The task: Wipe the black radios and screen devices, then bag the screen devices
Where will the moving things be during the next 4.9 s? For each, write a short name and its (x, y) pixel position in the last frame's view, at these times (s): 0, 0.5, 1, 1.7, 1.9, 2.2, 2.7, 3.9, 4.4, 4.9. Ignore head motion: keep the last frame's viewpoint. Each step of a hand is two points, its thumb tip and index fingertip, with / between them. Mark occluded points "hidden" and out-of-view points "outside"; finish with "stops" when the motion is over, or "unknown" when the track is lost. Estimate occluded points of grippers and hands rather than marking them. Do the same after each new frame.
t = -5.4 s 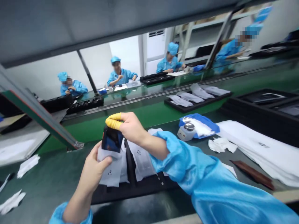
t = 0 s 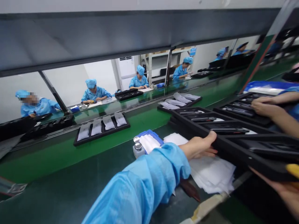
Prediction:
black foam tray for radios: (231, 137) (238, 143) (101, 196) (49, 217) (49, 212) stops
black radio 1: (191, 113) (183, 97) (52, 154) outside stops
black radio 2: (206, 119) (201, 107) (59, 171) outside stops
black radio 3: (229, 131) (241, 125) (107, 171) (72, 208) (72, 208) (72, 208) (75, 199) (72, 194) (67, 199) (69, 198)
black radio 4: (266, 151) (284, 173) (165, 184) (100, 194) (100, 194) (100, 194) (93, 192) (96, 187) stops
left hand: (216, 133)/(212, 142) (228, 139)/(204, 132) (78, 203)/(92, 200) outside outside (83, 218)/(72, 195) (75, 210)/(64, 188) (70, 209)/(74, 185) (74, 211)/(76, 191) (74, 206)/(75, 187)

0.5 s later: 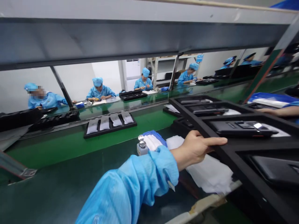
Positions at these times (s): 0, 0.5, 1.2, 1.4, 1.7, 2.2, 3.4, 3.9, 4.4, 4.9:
black foam tray for radios: (238, 134) (123, 175) (63, 198) (64, 193) stops
black radio 1: (192, 101) (73, 142) (20, 208) stops
black radio 2: (208, 111) (82, 155) (49, 203) stops
black radio 3: (243, 129) (120, 160) (81, 193) (81, 193) (81, 193) (84, 185) (83, 180) (79, 184) (81, 183) (79, 189)
black radio 4: (277, 171) (172, 175) (107, 184) (107, 184) (107, 184) (102, 181) (104, 177) (105, 177) (105, 178) (101, 176)
left hand: (231, 141)/(209, 134) (99, 182)/(108, 182) outside (58, 222)/(64, 221) (91, 203)/(81, 182) (84, 195)/(74, 175) (83, 191)/(83, 173) (86, 194)/(86, 178) (86, 190)/(85, 175) (82, 191)/(73, 177)

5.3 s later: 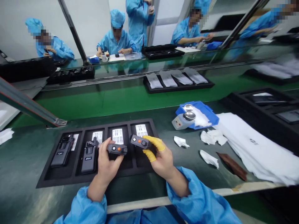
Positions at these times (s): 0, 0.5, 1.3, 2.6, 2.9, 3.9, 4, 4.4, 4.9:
black radio 1: (62, 151) (62, 151) (62, 151) (62, 151) (62, 151) (62, 151) (62, 151) (62, 151) (73, 146)
black radio 2: (89, 157) (89, 157) (89, 157) (89, 157) (89, 157) (90, 152) (97, 153) (115, 154) (119, 149)
black radio 3: (117, 150) (112, 144) (120, 145) (121, 132) (119, 131) stops
black radio 4: (140, 142) (144, 139) (168, 133) (144, 128) (142, 128) (144, 128) stops
left hand: (122, 151)/(111, 138) (100, 139)/(110, 132) (126, 155)/(111, 129) (123, 134)/(122, 124) (119, 134)/(117, 124) (93, 152)/(81, 139) (97, 154)/(84, 140) (94, 155)/(89, 141) (75, 152)/(62, 140)
right hand: (147, 148)/(145, 139) (151, 140)/(148, 135) (167, 132)/(158, 126) (146, 131)/(146, 120) (145, 130)/(144, 120) (96, 171)/(102, 146) (94, 176)/(105, 143) (115, 164)/(114, 143) (118, 157)/(118, 142)

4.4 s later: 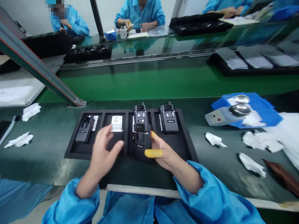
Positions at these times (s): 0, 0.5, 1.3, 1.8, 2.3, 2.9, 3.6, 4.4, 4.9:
black radio 1: (85, 129) (93, 127) (111, 130) (127, 129) (122, 128) (133, 133) (125, 133) (89, 125) (92, 117)
black radio 2: (142, 141) (147, 138) (156, 133) (152, 134) (164, 132) (160, 134) (164, 135) (150, 139) (113, 119)
left hand: (118, 139)/(112, 124) (95, 133)/(83, 120) (111, 131)/(114, 127) (137, 143)/(130, 126) (117, 126)/(124, 121) (136, 147)/(128, 117) (134, 140)/(126, 124) (89, 118)/(87, 114) (91, 112)/(90, 108)
right hand: (144, 153)/(139, 129) (147, 146)/(143, 129) (152, 139)/(152, 122) (151, 141)/(150, 121) (170, 122)/(158, 125) (166, 122)/(155, 129) (161, 148)/(158, 130) (146, 139)/(146, 125) (111, 122)/(121, 106)

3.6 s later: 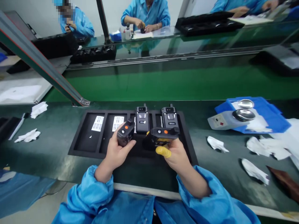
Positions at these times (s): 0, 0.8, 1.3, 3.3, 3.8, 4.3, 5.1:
black radio 1: (125, 134) (90, 125) (94, 117) (102, 124) stops
black radio 2: (162, 137) (149, 140) (114, 120) (128, 122) stops
small white wiping cloth: (255, 172) (255, 172) (255, 172) (267, 167) (173, 150) (160, 155) (155, 157)
left hand: (133, 141)/(126, 125) (91, 118)/(89, 115) (93, 112)/(92, 108) unknown
right hand: (158, 149)/(156, 132) (144, 140)/(146, 127) (112, 123)/(122, 108) (261, 166)/(255, 165) (179, 151)/(174, 147) (168, 146)/(161, 148) (162, 158)/(159, 153)

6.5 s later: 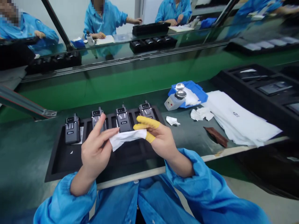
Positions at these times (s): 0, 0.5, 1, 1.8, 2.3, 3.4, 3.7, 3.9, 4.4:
black radio 4: (147, 113) (147, 113) (147, 113) (147, 113) (150, 115) (147, 130) (149, 132) (149, 134) (152, 137)
small white wiping cloth: (128, 138) (130, 138) (139, 137) (136, 140) (191, 94) (169, 106) (157, 122) (157, 122) (158, 126)
left hand: (116, 138)/(114, 130) (118, 136)/(116, 132) (124, 138)/(125, 134) (127, 133)/(130, 127) (154, 120)/(144, 106) (154, 134)/(152, 118) (152, 137)/(155, 120) (152, 138)/(155, 121) (153, 139)/(157, 123)
right hand: (137, 133)/(136, 123) (141, 127)/(135, 126) (136, 137)/(133, 121) (143, 142)/(136, 139) (191, 97)/(185, 94) (180, 109)/(169, 105) (171, 123)/(157, 123) (170, 124)/(161, 130) (170, 127)/(158, 133)

